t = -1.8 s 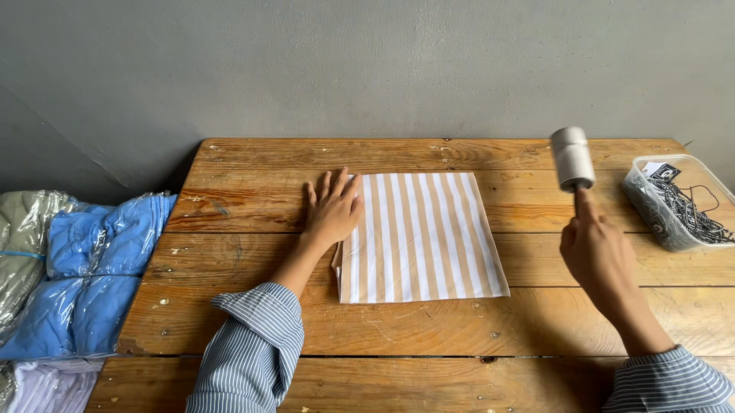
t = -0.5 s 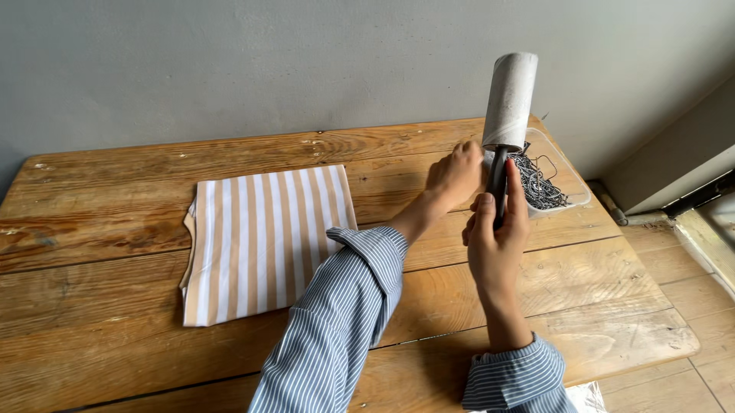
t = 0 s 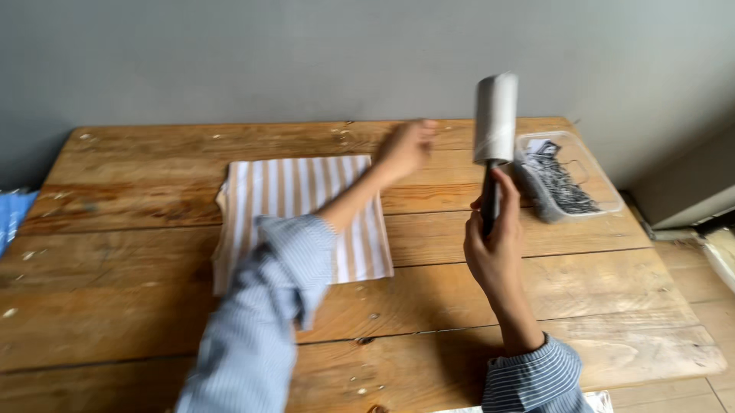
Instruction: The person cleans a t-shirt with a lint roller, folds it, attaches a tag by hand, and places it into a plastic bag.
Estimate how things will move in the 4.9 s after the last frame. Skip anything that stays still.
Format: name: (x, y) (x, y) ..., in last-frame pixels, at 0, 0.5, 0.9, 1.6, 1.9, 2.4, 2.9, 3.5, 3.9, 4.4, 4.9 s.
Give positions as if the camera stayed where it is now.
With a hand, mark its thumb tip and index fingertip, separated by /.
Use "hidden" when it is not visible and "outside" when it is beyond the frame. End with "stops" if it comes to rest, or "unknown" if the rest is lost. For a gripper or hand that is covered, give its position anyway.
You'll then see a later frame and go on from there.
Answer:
beige and white striped t-shirt: (304, 218) (304, 218) (304, 218) (304, 218) (304, 218) (309, 225) (304, 154) (346, 241) stops
lint roller: (494, 147) (368, 180) (287, 246) (245, 284) (349, 262) (409, 213) (427, 104) (449, 234) (423, 207) (443, 180) (342, 211)
left hand: (427, 141)/(434, 139) (245, 179)/(246, 159) (233, 172)/(227, 172) (234, 169)/(228, 168) (232, 169)/(227, 168) (353, 178)/(355, 143) (298, 72)/(291, 61) (258, 355)/(268, 322) (357, 353)/(395, 295) (357, 351)/(394, 296) (364, 350)/(398, 295)
right hand: (477, 215)/(495, 172) (372, 226)/(378, 205) (317, 302)/(290, 260) (262, 354)/(251, 302) (346, 335)/(350, 281) (407, 264)/(412, 279) (388, 173)/(409, 172) (447, 287)/(449, 279) (441, 244)/(457, 241) (454, 215)/(473, 214) (367, 218)/(358, 199)

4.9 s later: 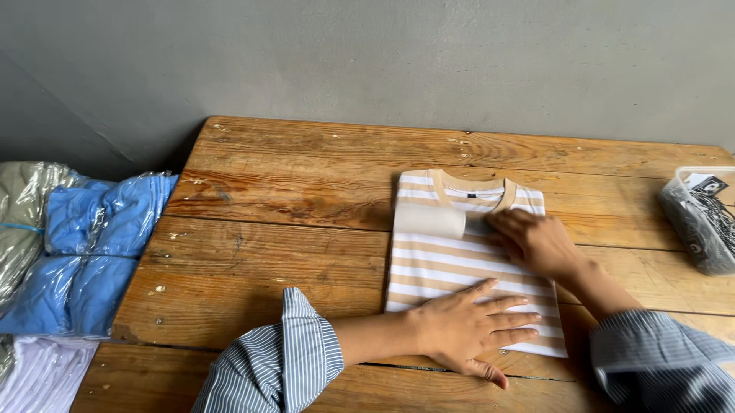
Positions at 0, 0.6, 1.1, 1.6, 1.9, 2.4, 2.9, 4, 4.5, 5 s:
lint roller: (455, 224) (464, 292) (522, 323) (567, 218) (593, 200) (609, 208) stops
black hang tag with string: (709, 185) (709, 185) (709, 185) (709, 185) (709, 185) (709, 185) (709, 185) outside outside outside
left hand: (503, 385)/(537, 330) (457, 245)/(486, 236) (479, 244)/(500, 223) (514, 334)/(521, 287) (524, 332)/(529, 284) (525, 331)/(550, 280) (524, 325)/(545, 276) (523, 326)/(545, 279) (519, 329)/(536, 281) (514, 334)/(528, 288)
right hand: (496, 239)/(487, 216) (500, 316)/(491, 291) (576, 366)/(571, 336) (593, 262)/(602, 250) (617, 232)/(629, 232) outside/(733, 198) (712, 177)/(722, 166) (728, 212)/outside outside outside

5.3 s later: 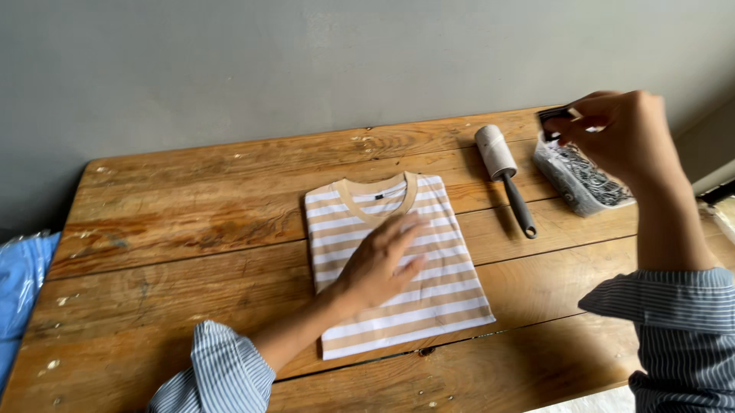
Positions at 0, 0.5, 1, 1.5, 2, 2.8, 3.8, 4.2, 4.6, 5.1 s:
black hang tag with string: (555, 122) (389, 197) (389, 204) (385, 206) (376, 195) (367, 205) (373, 198) (390, 208) (378, 226) (376, 223)
wooden toothpick: (577, 114) (406, 179) (631, 119) (521, 149) (405, 181) (416, 153) (454, 125) (465, 137) (382, 182) (382, 181)
left hand: (425, 259)/(427, 222) (388, 226)/(388, 210) (396, 223)/(394, 190) (380, 205)/(384, 198) (382, 203)/(380, 188) (361, 208)/(364, 197) (363, 203)/(367, 214) (376, 211)/(378, 223) (372, 196)/(373, 199) (374, 199)/(377, 191)
right hand: (555, 123)/(556, 128) (386, 201)/(386, 205) (607, 135)/(617, 124) (393, 219)/(390, 203) (390, 199)/(387, 197) (399, 174)/(388, 167) (424, 146)/(423, 152) (445, 172)/(440, 175) (396, 185)/(391, 176) (392, 189)/(392, 182)

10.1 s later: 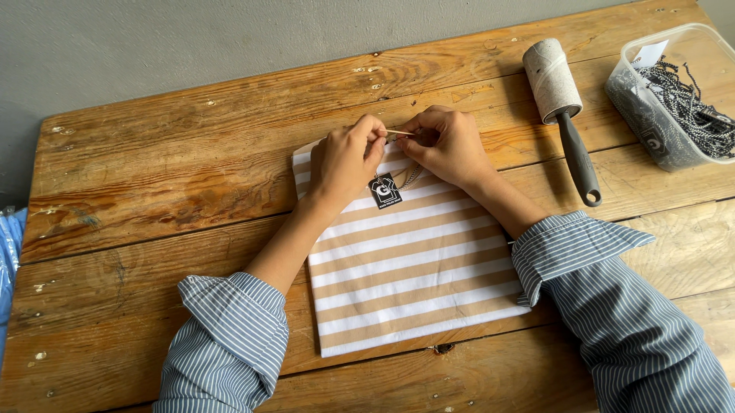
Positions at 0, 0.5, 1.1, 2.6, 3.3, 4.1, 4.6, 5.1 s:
left hand: (380, 143)/(381, 136) (381, 158)/(380, 134) (378, 153)/(377, 131) (384, 154)/(388, 145) (378, 155)/(384, 140) (381, 154)/(384, 135) (382, 154)/(381, 122) (381, 153)/(378, 117)
right hand: (403, 142)/(402, 133) (405, 129)/(409, 133) (406, 141)/(412, 143) (425, 114)/(431, 116) (408, 145)/(403, 138) (403, 148)/(400, 142) (399, 150)/(399, 140) (409, 145)/(410, 138)

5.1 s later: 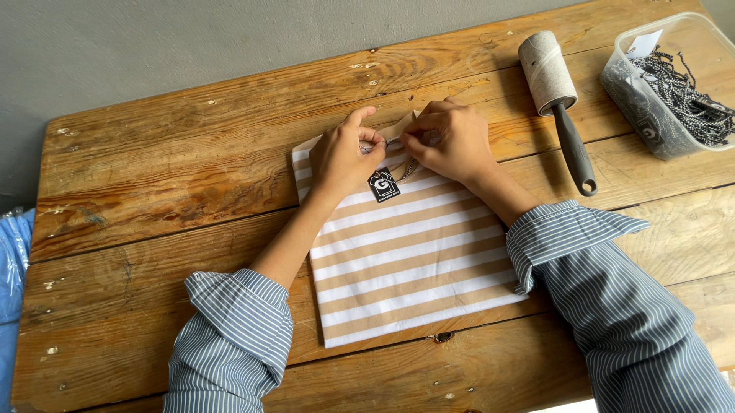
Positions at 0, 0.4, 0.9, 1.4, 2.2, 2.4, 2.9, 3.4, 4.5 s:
black hang tag with string: (384, 185) (384, 184) (383, 184) (383, 182) (377, 169) (377, 171) (379, 163) (378, 167) (380, 158)
left hand: (379, 147)/(375, 112) (380, 148)/(374, 112) (376, 143)/(378, 113) (369, 145)/(373, 140) (347, 119)/(346, 121) (349, 116)/(356, 118) (344, 112)/(350, 111) (331, 90)/(341, 80) (368, 113)/(362, 111)
right hand: (405, 138)/(407, 132) (402, 144)/(400, 136) (399, 142)/(399, 139) (401, 139)/(401, 136) (666, 19)/(676, 12) (417, 106)/(406, 83) (367, 137)/(363, 137) (360, 147)/(355, 146) (374, 129)/(372, 121)

